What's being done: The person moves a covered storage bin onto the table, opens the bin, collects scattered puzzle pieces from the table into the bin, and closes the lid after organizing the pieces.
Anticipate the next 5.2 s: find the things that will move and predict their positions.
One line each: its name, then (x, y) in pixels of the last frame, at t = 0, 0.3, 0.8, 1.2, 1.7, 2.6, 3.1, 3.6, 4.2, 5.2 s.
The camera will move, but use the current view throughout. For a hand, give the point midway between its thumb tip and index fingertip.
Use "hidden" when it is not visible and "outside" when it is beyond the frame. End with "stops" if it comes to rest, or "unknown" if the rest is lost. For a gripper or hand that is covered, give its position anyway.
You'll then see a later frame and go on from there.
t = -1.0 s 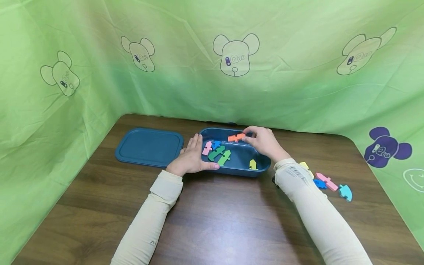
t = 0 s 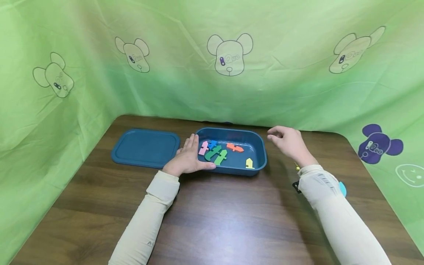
pink puzzle piece: (320, 178) (320, 178) (320, 178) (324, 180) (323, 174) (321, 170) (315, 161) (299, 154) (276, 153) (258, 151)
right hand: (279, 135) (294, 139) (317, 155) (335, 175) (336, 175) (337, 170) (330, 162) (315, 155) (294, 154) (275, 153)

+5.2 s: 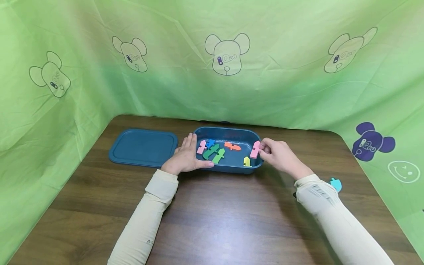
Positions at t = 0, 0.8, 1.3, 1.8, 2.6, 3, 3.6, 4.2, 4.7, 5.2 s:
pink puzzle piece: (255, 149) (244, 150) (236, 154) (234, 155) (233, 158) stops
right hand: (272, 151) (260, 152) (252, 157) (250, 159) (248, 161) (247, 160) (260, 148) (303, 156) (313, 173) (311, 172)

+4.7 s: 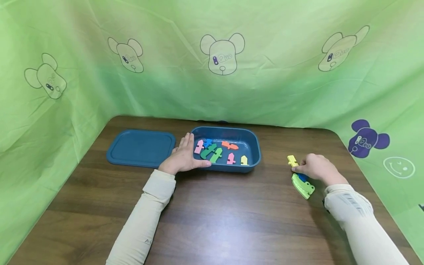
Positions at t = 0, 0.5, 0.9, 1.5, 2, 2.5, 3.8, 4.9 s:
yellow puzzle piece: (293, 163) (290, 162) (284, 160) (275, 149) (263, 146) (252, 146) stops
right hand: (309, 171) (307, 169) (301, 164) (293, 153) (281, 149) (269, 148) (265, 147) (265, 146)

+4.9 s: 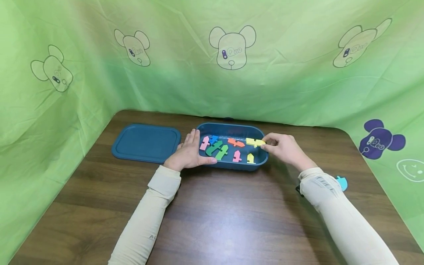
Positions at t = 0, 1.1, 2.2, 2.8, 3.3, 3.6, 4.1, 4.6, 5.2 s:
yellow puzzle piece: (256, 143) (251, 146) (248, 148) stops
blue puzzle piece: (312, 176) (312, 176) (312, 176) (312, 176) (312, 175) (311, 175) (309, 167) (296, 156) (269, 149)
right hand: (273, 145) (268, 144) (292, 137) (327, 165) (331, 178) (330, 178) (327, 170) (315, 161) (289, 152)

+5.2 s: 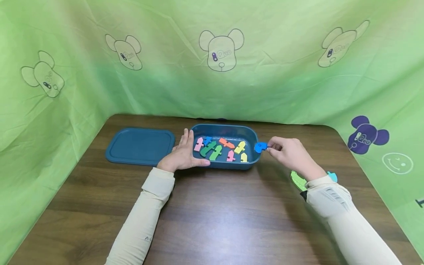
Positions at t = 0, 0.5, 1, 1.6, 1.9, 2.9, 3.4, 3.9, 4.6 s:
blue puzzle piece: (261, 147) (247, 142) (226, 144) (205, 152) (198, 152) (198, 155) stops
right hand: (280, 150) (265, 143) (244, 143) (220, 147) (213, 147) (216, 143) (254, 141) (298, 148) (345, 176)

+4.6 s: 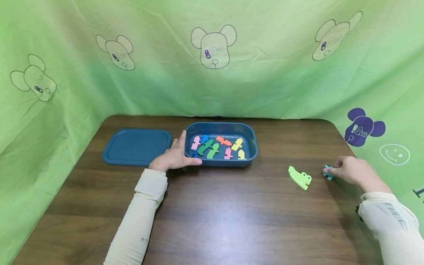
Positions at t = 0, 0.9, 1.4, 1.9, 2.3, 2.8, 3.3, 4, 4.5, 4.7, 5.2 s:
turquoise puzzle piece: (328, 173) (319, 170) (315, 160) (300, 152) (286, 147) (267, 141) (248, 139) (231, 139) (227, 139) (225, 140) (221, 142)
right hand: (342, 170) (338, 173) (333, 162) (320, 154) (305, 148) (286, 142) (268, 139) (252, 137) (246, 136) (244, 136) (240, 138)

